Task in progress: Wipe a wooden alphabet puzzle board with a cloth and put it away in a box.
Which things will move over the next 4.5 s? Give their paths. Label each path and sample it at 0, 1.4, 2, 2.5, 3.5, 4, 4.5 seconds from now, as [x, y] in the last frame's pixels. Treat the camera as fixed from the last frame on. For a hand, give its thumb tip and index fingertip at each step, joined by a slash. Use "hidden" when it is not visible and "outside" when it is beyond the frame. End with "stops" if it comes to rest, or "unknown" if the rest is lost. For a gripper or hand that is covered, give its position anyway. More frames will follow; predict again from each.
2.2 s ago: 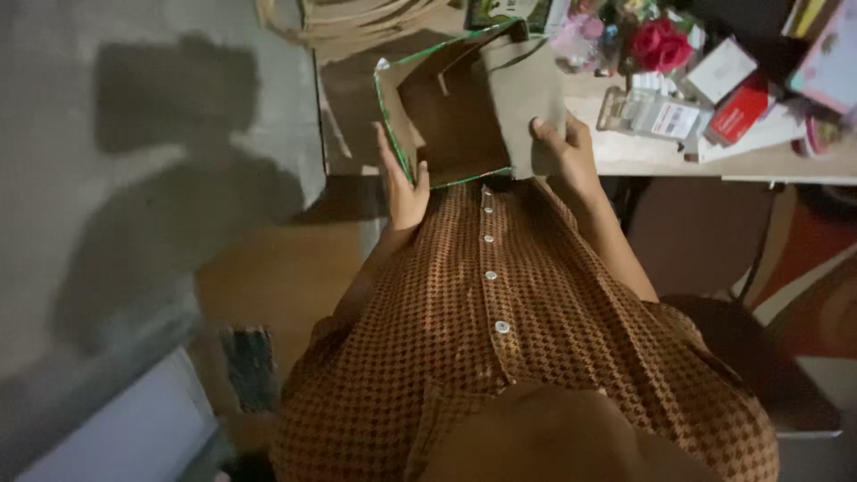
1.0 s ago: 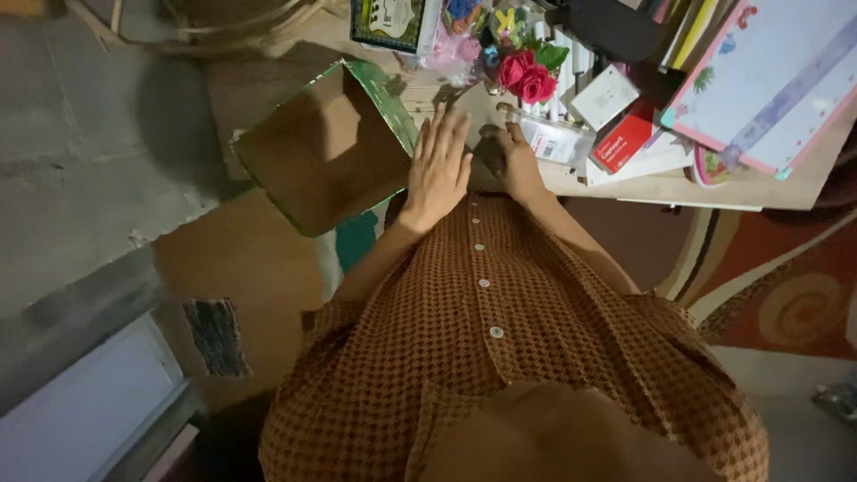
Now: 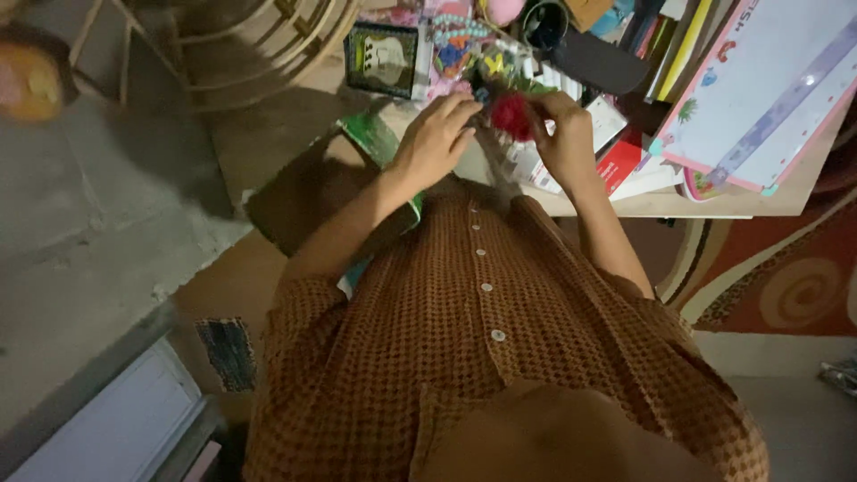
packet of multicoloured trinkets: [451, 58] [467, 70] [460, 112] [385, 227] [355, 224] [367, 212] [357, 205]
packet of yellow trinkets: [498, 64] [510, 67] [538, 100] [456, 195] [381, 217] [398, 216] [368, 209]
left hand: [471, 131]/[477, 104] [459, 92]/[466, 83] [449, 107]/[458, 88] [377, 218]/[376, 205] [340, 219]/[352, 217] [350, 228]/[355, 223] [360, 233]/[359, 215]
right hand: [530, 113]/[526, 95] [508, 107]/[508, 80] [533, 118]/[558, 92] [463, 210]/[467, 173] [386, 233]/[393, 215] [388, 237]/[392, 223] [401, 234]/[393, 225]

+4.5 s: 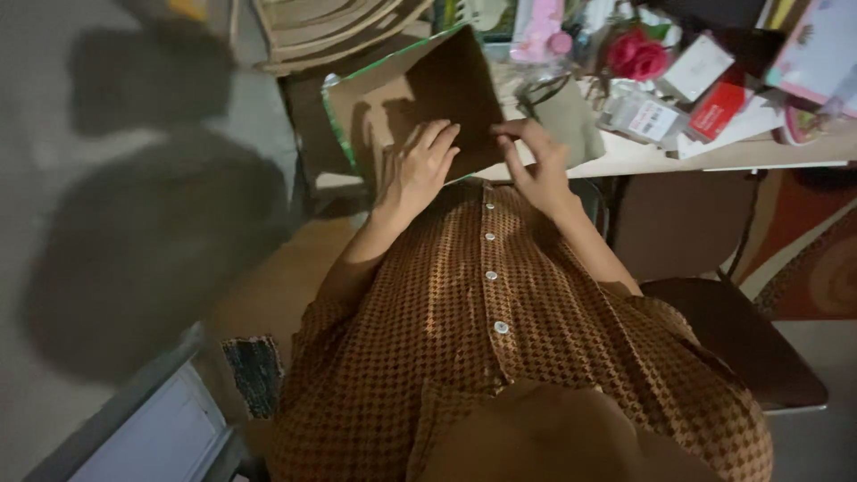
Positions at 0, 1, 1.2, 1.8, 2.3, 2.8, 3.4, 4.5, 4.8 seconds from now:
packet of multicoloured trinkets: [433, 138] [408, 129] [408, 129] [408, 129] [408, 129] [408, 129] hidden hidden hidden
packet of yellow trinkets: [446, 143] [381, 142] stops
small bottle with pink cap: [558, 46] [536, 43] [532, 43] [540, 45] [560, 41] [538, 81] [439, 136] [387, 147] [375, 149]
clear packet with blue flower shape: hidden [561, 18] [561, 18] [549, 20] outside [590, 30] [496, 125] [469, 153] [396, 140]
left hand: [454, 147]/[453, 127] [545, 59]/[539, 19] [536, 66]/[527, 35] [547, 72]/[541, 40] [564, 56]/[550, 29] [547, 87]/[532, 55] [460, 143]/[443, 113] [440, 162]/[445, 152] [489, 134]/[490, 121]
right hand: [505, 137]/[499, 126] [616, 10]/outside [588, 8]/outside [573, 18]/[566, 15] outside [638, 2]/outside [511, 148]/[503, 104] [484, 161]/[475, 146] [547, 127]/[543, 110]

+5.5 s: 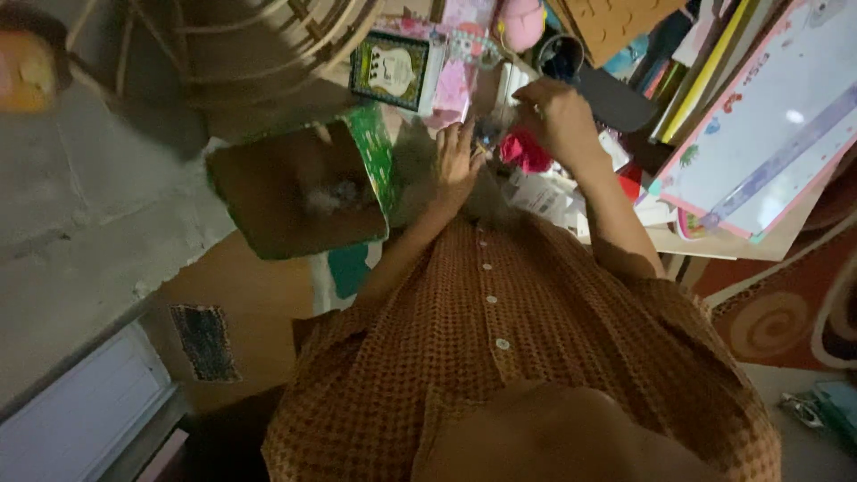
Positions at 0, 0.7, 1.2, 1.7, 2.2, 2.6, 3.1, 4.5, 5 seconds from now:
small dark blue trinket: [483, 137] [479, 138] [436, 203] [303, 307] [321, 301] [319, 308] [324, 299] hidden hidden
clear packet of blue and pink trinkets: [503, 120] [507, 124] [468, 185] [424, 226] [392, 261] [376, 259] hidden hidden hidden
left hand: [482, 152]/[471, 119] [474, 153]/[471, 134] [457, 196]/[448, 169] [369, 230]/[362, 205] [361, 246]/[358, 222] [352, 254]/[358, 230] [360, 252]/[364, 228] [377, 91]/[399, 58] [367, 79]/[389, 66]
right hand: [522, 110]/[519, 97] [521, 122]/[513, 104] [487, 182]/[477, 165] [434, 244]/[439, 206] [414, 278]/[412, 259] [388, 299]/[370, 274] [399, 285]/[387, 258] [400, 97]/[433, 66] [410, 105]/[438, 80]

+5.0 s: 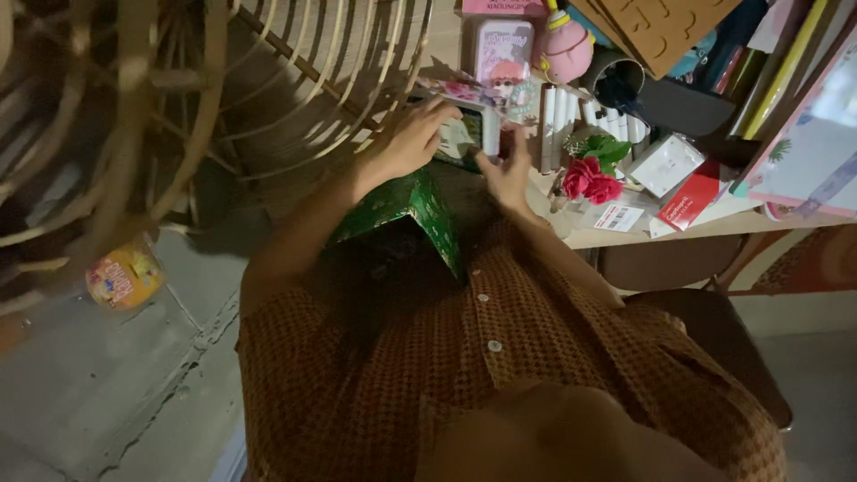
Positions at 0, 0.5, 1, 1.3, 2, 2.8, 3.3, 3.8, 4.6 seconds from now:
small dark book with ornate cover: [458, 137] [505, 183] [504, 175] [497, 178] [494, 151] [502, 138] [491, 139] [494, 147] [468, 171]
flat pink floral case: [458, 91] [516, 152] [507, 129] [476, 130] [471, 103] [486, 78] [482, 78] [484, 78] [492, 111]
left hand: [434, 136]/[455, 119] [468, 165]/[480, 133] [482, 153]/[483, 89] [480, 153]/[463, 87] [470, 134]/[457, 94] [474, 133]/[473, 93] [468, 135]/[468, 106] [467, 135]/[473, 116] [498, 133]/[515, 98]
right hand: [478, 150]/[504, 121] [530, 197]/[551, 176] [531, 178]/[547, 158] [534, 166]/[545, 140] [521, 134]/[534, 100] [515, 191]/[533, 163] [504, 177]/[517, 160] [509, 173]/[521, 163] [534, 218]/[530, 192]

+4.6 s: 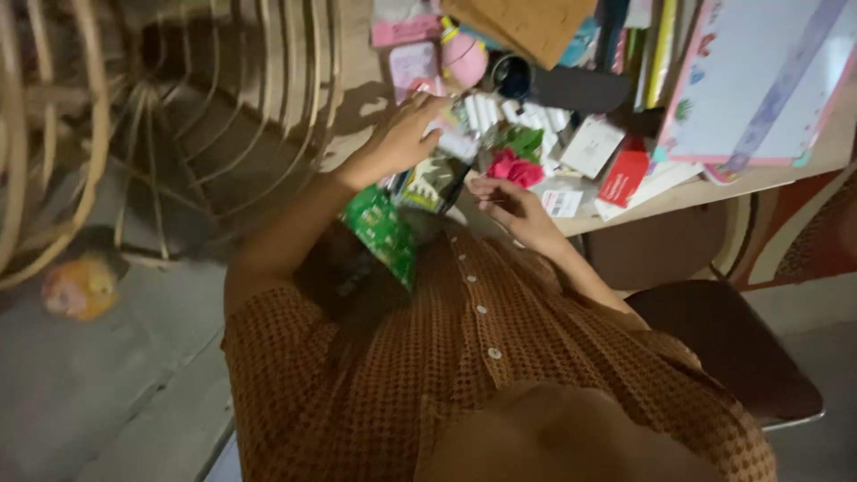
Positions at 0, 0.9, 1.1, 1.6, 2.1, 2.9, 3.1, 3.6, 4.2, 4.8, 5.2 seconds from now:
flat pink floral case: [426, 114] [407, 174] stops
wooden alphabet puzzle board: [533, 21] outside outside outside outside [514, 124] [479, 170] [450, 224] [456, 259] [389, 227] [399, 226]
pink artificial roses: [516, 167] [516, 167] [516, 167] [516, 167] [516, 167] [516, 167] [516, 167] [516, 167] [516, 167] [516, 167] [490, 207]
left hand: [438, 133]/[446, 99] outside outside outside [499, 3]/outside [453, 146]/[423, 111] [429, 195]/[401, 171] [412, 250]/[382, 221] [414, 262]/[409, 241] [365, 256]/[346, 240] [370, 250]/[359, 235]
right hand: [485, 206]/[478, 183] [568, 45]/outside [568, 36]/outside [575, 39]/[617, 6] [572, 43]/[601, 19] [557, 174]/[563, 145] [536, 196]/[537, 166] [519, 248]/[522, 213] [520, 280]/[522, 250] [502, 205]/[500, 169] [500, 216]/[483, 167]

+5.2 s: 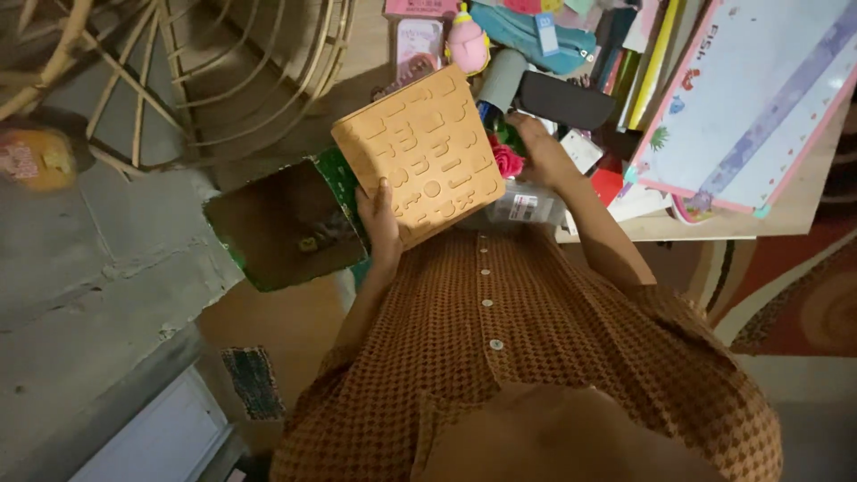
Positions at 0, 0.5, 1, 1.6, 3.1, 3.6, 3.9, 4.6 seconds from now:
wooden alphabet puzzle board: [419, 155] [467, 143] [506, 137] [528, 146] stops
pink artificial roses: [506, 158] [586, 181] [595, 149] outside outside hidden hidden hidden
clear plastic package with barcode label: [524, 206] [524, 206] [524, 206] [524, 206] [524, 206] [541, 216] [545, 216] [549, 209]
left hand: [383, 182]/[372, 171] [431, 159]/[422, 147] [466, 152]/[431, 142] [488, 15]/outside [526, 48]/[494, 1] [521, 216]/[518, 171] [492, 219]/[510, 183] [492, 211]/[509, 183]
right hand: [514, 173]/[507, 116] [612, 191]/[622, 135] [569, 179]/[606, 109] [525, 10]/outside [542, 88]/[553, 29] [567, 219]/[563, 196] [558, 247]/[552, 214] [562, 247]/[576, 197]

